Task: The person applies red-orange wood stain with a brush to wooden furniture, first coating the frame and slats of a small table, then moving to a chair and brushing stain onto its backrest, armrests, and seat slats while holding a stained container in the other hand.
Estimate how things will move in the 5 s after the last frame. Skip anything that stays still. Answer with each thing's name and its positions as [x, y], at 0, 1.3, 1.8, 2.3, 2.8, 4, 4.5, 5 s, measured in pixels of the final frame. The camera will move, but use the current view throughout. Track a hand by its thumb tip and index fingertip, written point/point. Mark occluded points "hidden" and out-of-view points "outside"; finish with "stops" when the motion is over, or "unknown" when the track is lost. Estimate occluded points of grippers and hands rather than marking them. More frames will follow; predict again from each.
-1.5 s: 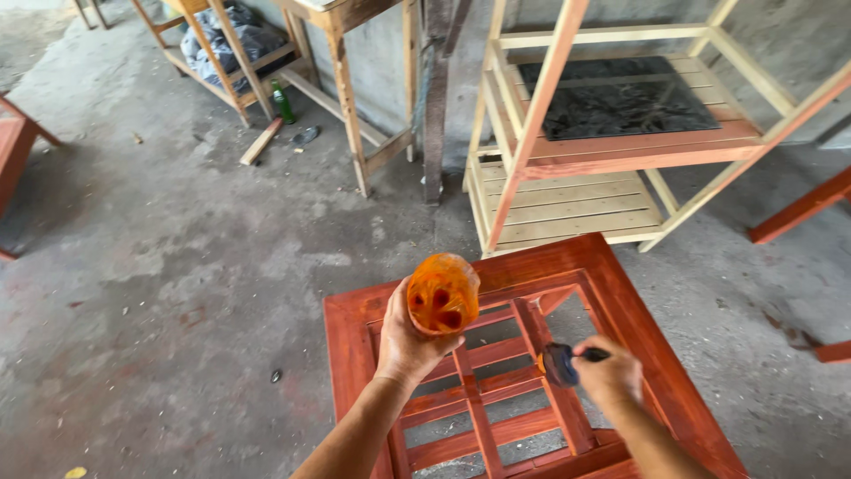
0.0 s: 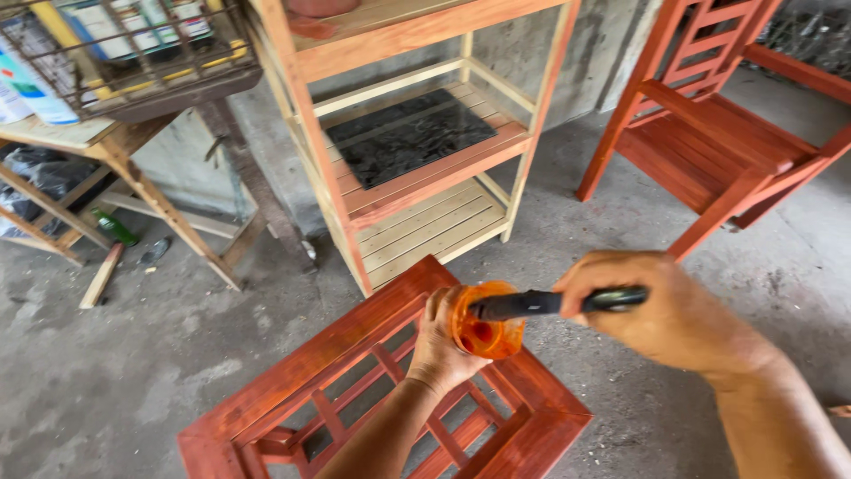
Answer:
orange-stained plastic container: [488, 321] [765, 210] [752, 139] [701, 98] [676, 93] [621, 96] [625, 100] [656, 104]
black paintbrush: [552, 303] [808, 197] [807, 111] [737, 79] [724, 83] [659, 140] [660, 130] [721, 179]
left hand: [500, 352]/[465, 285] [775, 248]/[748, 183] [760, 168]/[733, 125] [705, 120]/[680, 84] [680, 112]/[667, 83] [627, 110]/[612, 84] [633, 115]/[616, 89] [659, 123]/[649, 89]
right hand: [576, 320]/[562, 307] [816, 219]/[809, 206] [814, 125]/[813, 116] [742, 86]/[742, 74] [740, 78]/[737, 80] [664, 141]/[668, 145] [663, 130]/[667, 133] [724, 180]/[730, 183]

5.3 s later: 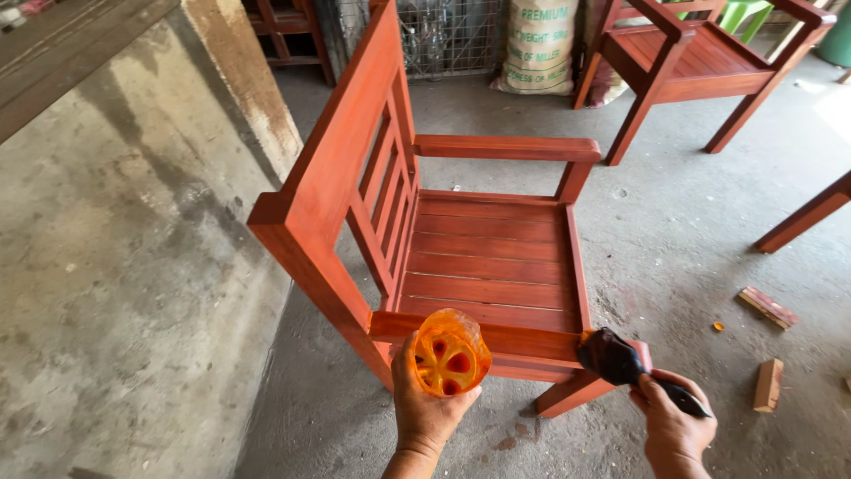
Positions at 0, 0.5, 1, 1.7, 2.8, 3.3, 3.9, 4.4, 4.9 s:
orange-stained plastic container: [449, 354] [418, 363] [352, 380] [331, 349] [299, 332] [299, 344] [251, 274] [206, 208] [238, 101]
black paintbrush: [641, 374] [613, 379] [421, 333] [381, 211] [409, 267] [416, 320] [363, 220] [343, 145] [372, 71]
left hand: [479, 388]/[418, 332] [452, 394]/[387, 347] [388, 401]/[317, 368] [370, 365]/[294, 342] [345, 345]/[256, 334] [344, 357]/[260, 341] [305, 287]/[207, 274] [267, 221]/[170, 206] [291, 126]/[224, 100]
right hand: [647, 375]/[656, 374] [622, 382]/[630, 382] [425, 334]/[430, 331] [383, 205]/[388, 200] [433, 269]/[438, 269] [422, 312]/[425, 312] [379, 253]/[368, 248] [362, 167]/[344, 163] [386, 95]/[373, 83]

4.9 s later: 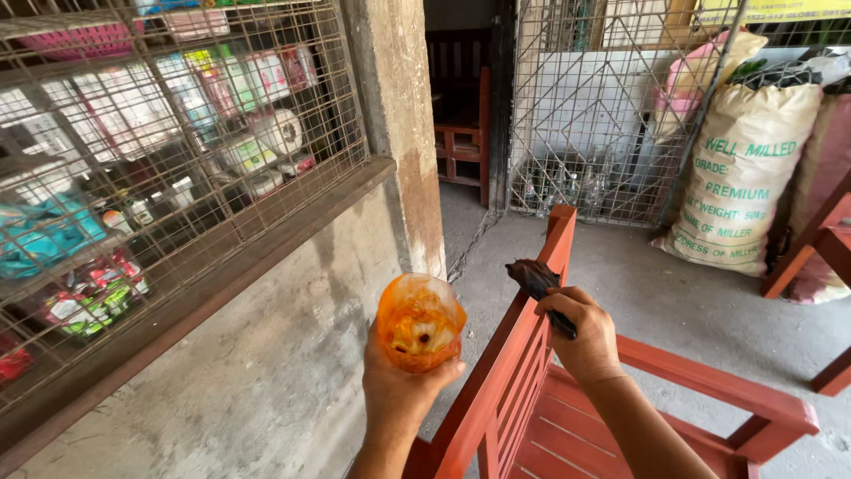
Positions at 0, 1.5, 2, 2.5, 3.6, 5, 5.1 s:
orange-stained plastic container: [419, 322] [456, 277] [465, 306] [401, 414] outside [497, 384] [496, 387]
black paintbrush: [543, 294] [612, 253] [581, 316] [515, 445] [545, 312] [572, 232] [579, 233]
left hand: [457, 359]/[408, 313] [490, 312]/[431, 268] [507, 351]/[436, 297] [461, 461]/[375, 400] outside [539, 373]/[469, 404] [536, 376]/[468, 405]
right hand: [551, 318]/[541, 307] [611, 259]/[620, 253] [579, 329]/[585, 321] [511, 476]/[519, 466] [544, 325]/[549, 316] [588, 243]/[588, 235] [592, 243]/[594, 236]

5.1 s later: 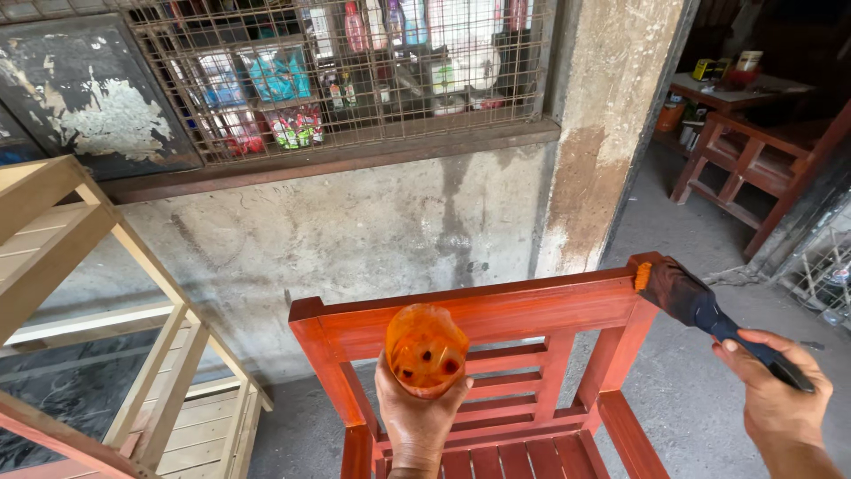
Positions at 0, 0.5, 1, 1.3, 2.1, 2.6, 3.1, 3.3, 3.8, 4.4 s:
orange-stained plastic container: [425, 350] [343, 382] [254, 416] [277, 417] [403, 383] [347, 405] [311, 425] [334, 418] [344, 445] [325, 465]
black paintbrush: [718, 323] [611, 350] [360, 393] [391, 383] [644, 358] [594, 363] [449, 376] [444, 375] [427, 417] [427, 447]
left hand: [467, 376]/[394, 340] [387, 409]/[311, 378] [302, 434]/[225, 417] [327, 434]/[247, 419] [448, 402]/[371, 380] [392, 422]/[315, 408] [355, 442]/[276, 425] [375, 436]/[300, 417] [385, 455]/[310, 450] [368, 471]/[293, 468]
right hand: [728, 348]/[739, 341] [594, 365]/[605, 365] [342, 422]/[347, 412] [395, 406]/[394, 399] [655, 373]/[658, 368] [589, 378]/[594, 379] [464, 399]/[461, 391] [456, 393]/[457, 386] [443, 433]/[437, 429] [441, 464]/[436, 460]

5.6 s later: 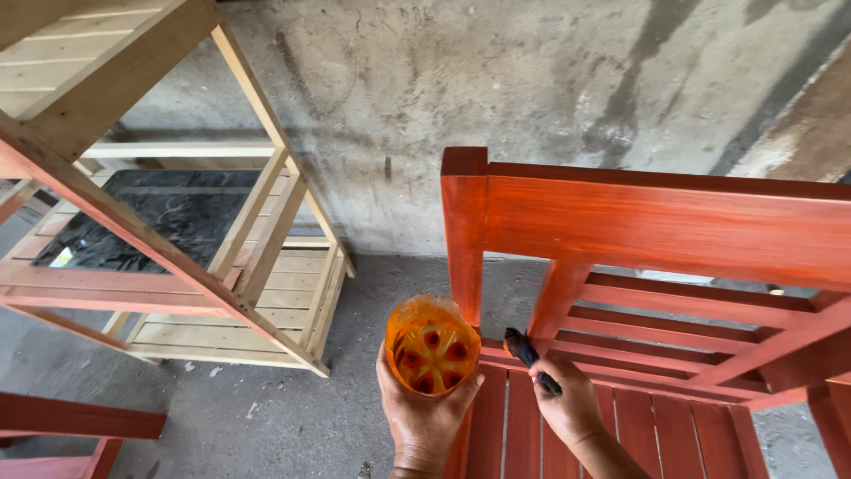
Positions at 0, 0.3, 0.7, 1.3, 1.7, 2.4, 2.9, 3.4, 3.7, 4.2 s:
orange-stained plastic container: [432, 346] [418, 350] [422, 343] [411, 352] [416, 344] [411, 358] [415, 343] [407, 343] [407, 349] [391, 360]
black paintbrush: [532, 361] [529, 360] [507, 341] [516, 334] [522, 311] [508, 350] [502, 350] [523, 328] [511, 341] [514, 348]
left hand: [479, 376]/[398, 336] [465, 375]/[387, 340] [469, 366]/[391, 332] [460, 377]/[383, 344] [465, 367]/[387, 333] [457, 381]/[378, 349] [465, 366]/[386, 335] [456, 364]/[382, 335] [458, 371]/[377, 342] [444, 379]/[359, 357]
right hand: [536, 378]/[536, 372] [530, 366]/[531, 364] [505, 343]/[506, 341] [512, 348]/[521, 343] [515, 335]/[519, 332] [505, 365]/[509, 364] [510, 379]/[506, 372] [532, 365]/[534, 365] [519, 361]/[519, 357] [516, 362]/[518, 362]

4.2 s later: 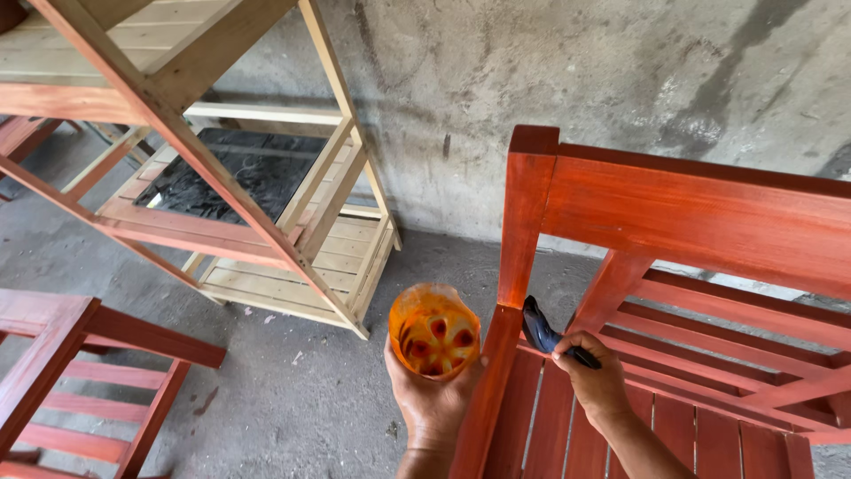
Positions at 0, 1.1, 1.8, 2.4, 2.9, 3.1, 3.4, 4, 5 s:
orange-stained plastic container: [433, 330] [434, 418] outside outside outside [393, 466] [419, 380] [447, 325] [373, 478]
black paintbrush: [555, 339] [526, 458] outside outside outside outside [512, 367] [526, 333] outside
left hand: [482, 355]/[403, 322] [485, 460]/[394, 404] outside outside outside outside/[343, 464] [466, 412]/[377, 370] [488, 357]/[411, 313] outside/[322, 473]
right hand: [555, 353]/[557, 353] outside outside outside outside outside [518, 376]/[522, 375] [537, 362]/[535, 355] outside

